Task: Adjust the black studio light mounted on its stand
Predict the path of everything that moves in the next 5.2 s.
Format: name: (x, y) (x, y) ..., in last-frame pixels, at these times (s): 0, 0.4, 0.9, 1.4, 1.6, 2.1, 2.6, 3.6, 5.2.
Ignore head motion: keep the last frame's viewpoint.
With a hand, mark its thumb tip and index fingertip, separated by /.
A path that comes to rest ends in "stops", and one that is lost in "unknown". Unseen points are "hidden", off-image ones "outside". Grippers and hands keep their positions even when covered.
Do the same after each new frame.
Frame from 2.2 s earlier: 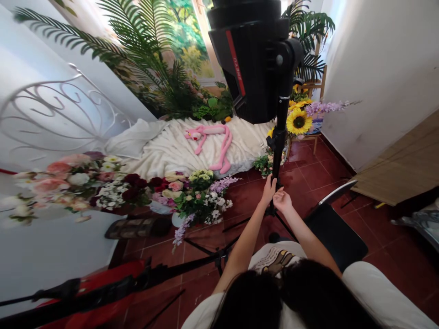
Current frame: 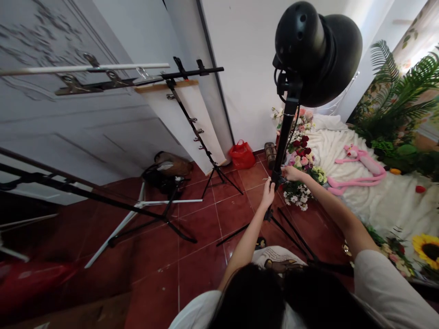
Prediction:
black lamp with dome reflector on stand: (316, 55) (314, 53) (326, 36) (340, 16) hidden hidden hidden hidden hidden

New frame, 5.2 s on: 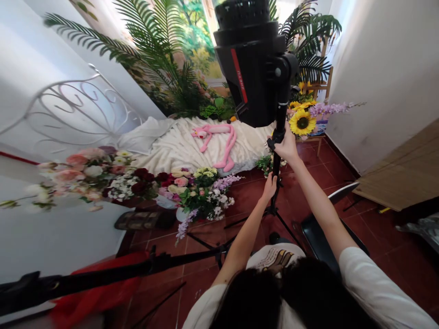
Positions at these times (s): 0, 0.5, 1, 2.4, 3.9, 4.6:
black studio light with red stripe on stand: (255, 71) (259, 120) (258, 130) (267, 138) stops
left hand: (276, 176)/(277, 173) (279, 179)/(275, 172) (277, 177)/(276, 172) (251, 200)/(250, 197) (136, 270)/(140, 259) (138, 267)/(140, 260)
right hand: (268, 135)/(275, 123) (270, 168)/(273, 160) (269, 168)/(272, 160) (261, 198)/(265, 198) (138, 256)/(150, 252) (136, 254)/(148, 248)

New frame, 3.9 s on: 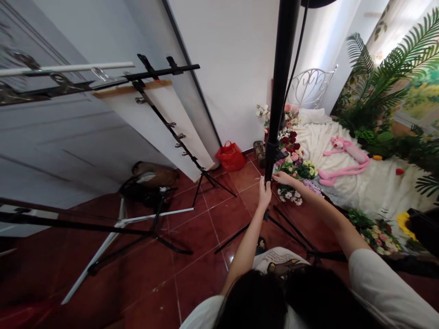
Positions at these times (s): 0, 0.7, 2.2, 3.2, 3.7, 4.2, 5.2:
black lamp with dome reflector on stand: (317, 3) (318, 2) (303, 44) (299, 48) (300, 48) (279, 66) (279, 66)
left hand: (268, 180)/(269, 177) (268, 180)/(268, 176) (273, 183)/(267, 175) (273, 183)/(269, 181) (272, 199)/(267, 196) (347, 230)/(346, 229) (395, 271)/(391, 266)
right hand: (270, 174)/(272, 179) (272, 174)/(276, 177) (259, 173)/(261, 166) unknown

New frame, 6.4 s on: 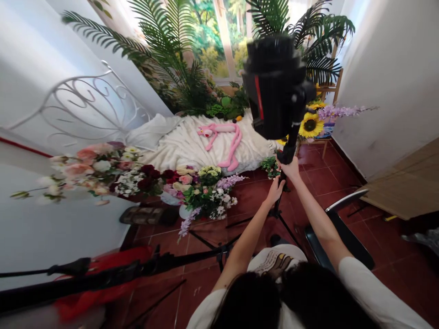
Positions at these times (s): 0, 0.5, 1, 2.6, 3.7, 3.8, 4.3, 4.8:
black studio light with red stripe on stand: (276, 87) (274, 70) (273, 72) stops
right hand: (276, 159)/(279, 163) (276, 151)/(281, 155) (282, 172)/(287, 167) (263, 202)/(269, 203) (146, 254)/(160, 246) (147, 248)/(160, 247) (151, 243)/(171, 240) (151, 243)/(165, 243)

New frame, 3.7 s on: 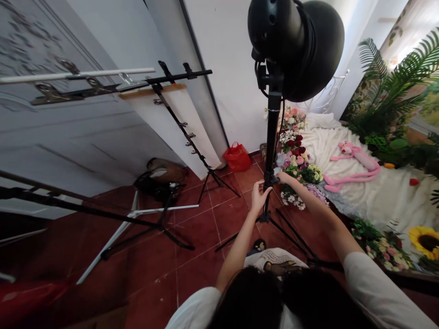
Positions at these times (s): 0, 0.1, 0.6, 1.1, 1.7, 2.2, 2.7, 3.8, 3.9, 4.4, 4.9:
left hand: (271, 188)/(265, 183) (271, 188)/(266, 183) (271, 188)/(265, 183) (271, 188)/(266, 183) (269, 188)/(266, 183) (269, 179)/(272, 179) (270, 178)/(268, 178) (270, 178)/(268, 177) (270, 180)/(267, 178) (302, 215)/(299, 215) (407, 280)/(404, 283)
right hand: (271, 177)/(276, 182) (274, 176)/(275, 182) (276, 176)/(278, 185) (277, 176)/(278, 184) (265, 187)/(268, 181) (258, 148)/(261, 154) (277, 175)/(273, 174) (272, 175)/(274, 180) (277, 179)/(277, 183) (325, 233)/(320, 231) (392, 302)/(384, 294)

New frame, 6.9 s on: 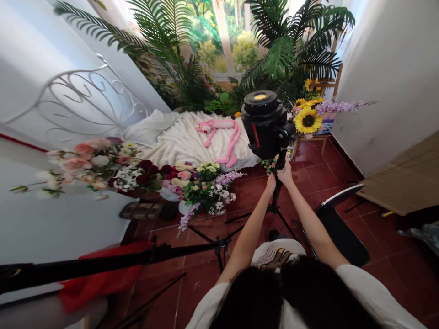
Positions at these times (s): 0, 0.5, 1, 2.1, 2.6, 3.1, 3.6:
black studio light with red stripe on stand: (265, 123) (264, 127) (266, 123) (253, 152) stops
right hand: (275, 167)/(277, 158) (279, 178)/(284, 169) (284, 182)/(288, 190) (180, 219)/(188, 223) unknown

